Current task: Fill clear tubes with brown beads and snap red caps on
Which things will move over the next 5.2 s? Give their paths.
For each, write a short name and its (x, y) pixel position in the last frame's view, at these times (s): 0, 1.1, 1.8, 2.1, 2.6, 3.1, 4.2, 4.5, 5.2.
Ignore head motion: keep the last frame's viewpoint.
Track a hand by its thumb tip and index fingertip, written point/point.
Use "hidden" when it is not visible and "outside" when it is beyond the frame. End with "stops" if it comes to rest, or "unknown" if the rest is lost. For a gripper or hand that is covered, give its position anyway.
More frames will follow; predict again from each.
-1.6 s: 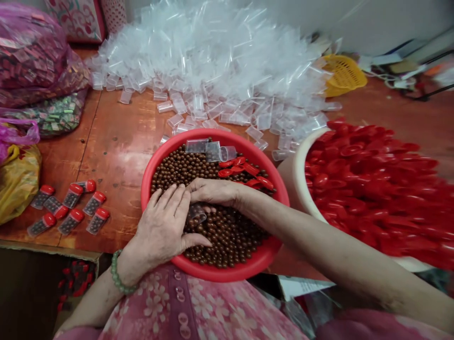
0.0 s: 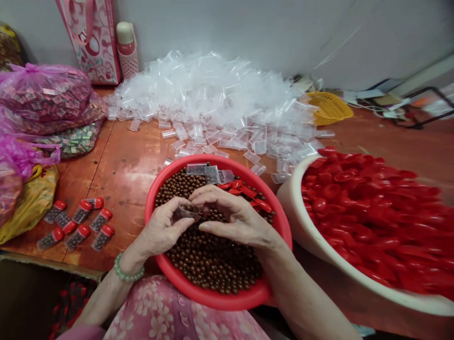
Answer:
clear plastic tube: (187, 212) (183, 205) (180, 205) (175, 199) (177, 204) (182, 206) stops
red cap: hidden (241, 216) (212, 190) (187, 194) (190, 200) (200, 190) (191, 196) (202, 190) (193, 187)
left hand: (195, 223)/(199, 214) (193, 212)/(194, 204) (195, 212)/(190, 203) (190, 207)/(187, 197) (192, 212)/(193, 204) (196, 219)/(192, 204) (190, 216)/(194, 206) (191, 215)/(195, 202) (190, 214)/(195, 199)
right hand: (201, 227)/(194, 210) (235, 198)/(227, 195) (224, 179)/(228, 171) (207, 197)/(207, 199) (192, 204)/(182, 187) (198, 189)/(200, 183) (195, 195)/(187, 190) (203, 191)/(197, 186) (196, 191)/(192, 180)

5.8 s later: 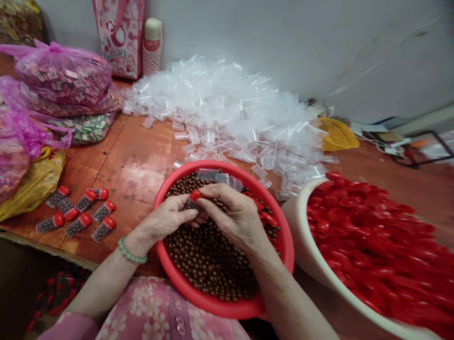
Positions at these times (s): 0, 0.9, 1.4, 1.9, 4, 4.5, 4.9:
clear plastic tube: (236, 183) (236, 183) (236, 183) (236, 183) (219, 195) (212, 207) (204, 219)
left hand: (209, 215)/(208, 210) (209, 215)/(204, 214) (208, 217)/(211, 212) (207, 213)/(204, 213) (107, 227)/(115, 204) (214, 264)/(188, 204) (211, 249)/(190, 196)
right hand: (201, 200)/(198, 198) (188, 219)/(187, 193) (198, 204)/(197, 198) (175, 235)/(189, 190) (218, 198)/(213, 196) (197, 227)/(185, 226) (200, 235)/(184, 216)

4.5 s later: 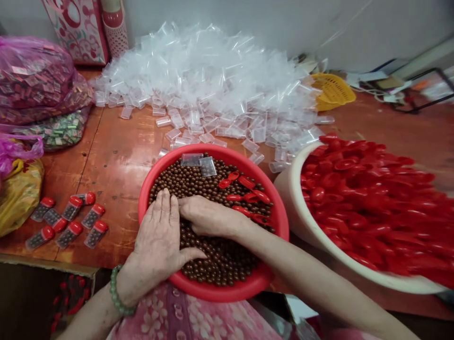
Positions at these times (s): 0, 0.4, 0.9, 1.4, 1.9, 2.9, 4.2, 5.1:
clear plastic tube: (194, 199) (186, 215) (189, 212) (189, 213) (183, 206) (186, 200) (176, 201) (177, 205)
red cap: hidden hidden hidden hidden hidden (210, 194) (199, 201) (202, 193)
left hand: (206, 255)/(174, 198) (200, 242)/(172, 191) (198, 222)/(195, 195) (195, 222)/(196, 196) (188, 208)/(187, 201) (205, 206)/(195, 192) (194, 208)/(190, 201) (195, 218)/(192, 200)
right hand: (187, 219)/(176, 220) (187, 229)/(169, 212) (194, 224)/(175, 204) (197, 217)/(192, 208) (223, 203)/(219, 201) (224, 188)/(226, 186) (201, 203)/(192, 191) (200, 195)/(201, 188)

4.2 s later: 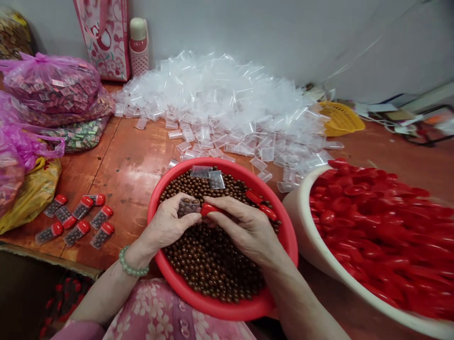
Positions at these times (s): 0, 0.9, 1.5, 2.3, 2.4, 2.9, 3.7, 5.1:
clear plastic tube: (189, 207) (189, 210) (191, 208) (192, 212) (192, 213) (194, 212) (188, 210) (197, 200)
red cap: (209, 210) (213, 202) (205, 197) (206, 188) (203, 187) (194, 194) (191, 198) (201, 187)
left hand: (204, 216)/(200, 209) (205, 226)/(202, 208) (201, 221)/(205, 207) (196, 209)/(206, 204) (194, 205)/(207, 205) (198, 210)/(205, 208) (200, 207)/(204, 205) (181, 185)/(194, 189)
right hand: (212, 212)/(203, 200) (211, 204)/(212, 197) (206, 202)/(202, 193) (207, 190)/(207, 181) (204, 188)/(204, 180) (195, 195)/(195, 190) (187, 215)/(188, 197) (187, 210)/(195, 181)

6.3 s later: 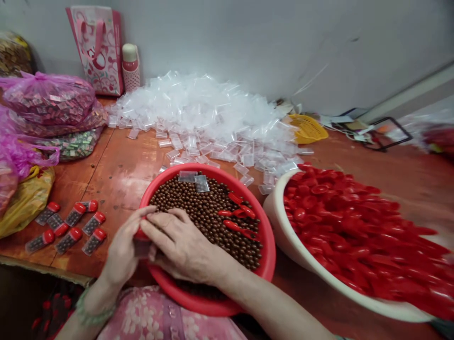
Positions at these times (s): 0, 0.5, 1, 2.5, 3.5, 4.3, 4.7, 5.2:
clear plastic tube: (201, 183) (203, 179) hidden (183, 219) (178, 211) (175, 208) stops
red cap: hidden hidden hidden (221, 208) (199, 206) (196, 197) (180, 189) (190, 192)
right hand: (154, 249)/(144, 222) (199, 184)/(198, 179) (190, 220)/(195, 220) (228, 210)/(226, 212) (206, 198)/(207, 186) (196, 201)/(193, 192) (180, 191)/(176, 184) (191, 194)/(183, 187)

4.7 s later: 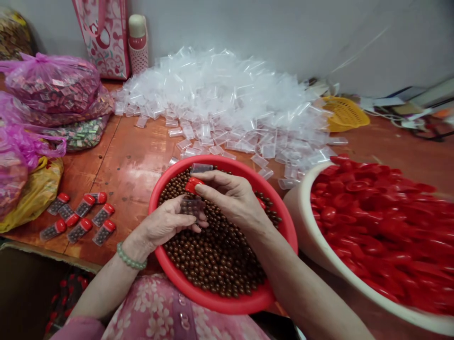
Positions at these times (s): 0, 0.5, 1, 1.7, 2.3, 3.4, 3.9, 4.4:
clear plastic tube: (190, 207) (190, 205) (187, 204) (186, 206) (179, 208) hidden hidden hidden
red cap: (194, 185) (205, 187) (204, 188) (189, 194) (178, 195) hidden hidden hidden
left hand: (203, 222)/(202, 210) (202, 216)/(202, 208) (202, 215)/(201, 207) (202, 217)/(201, 211) (193, 208)/(195, 212) (202, 211)/(196, 237) (171, 212)/(178, 237) (112, 200)/(108, 198)
right hand: (195, 187)/(189, 179) (206, 190)/(197, 182) (209, 191)/(199, 185) (193, 198)/(185, 189) (177, 221)/(180, 187) (189, 236)/(186, 216) (175, 241)/(161, 222) (185, 205)/(180, 191)

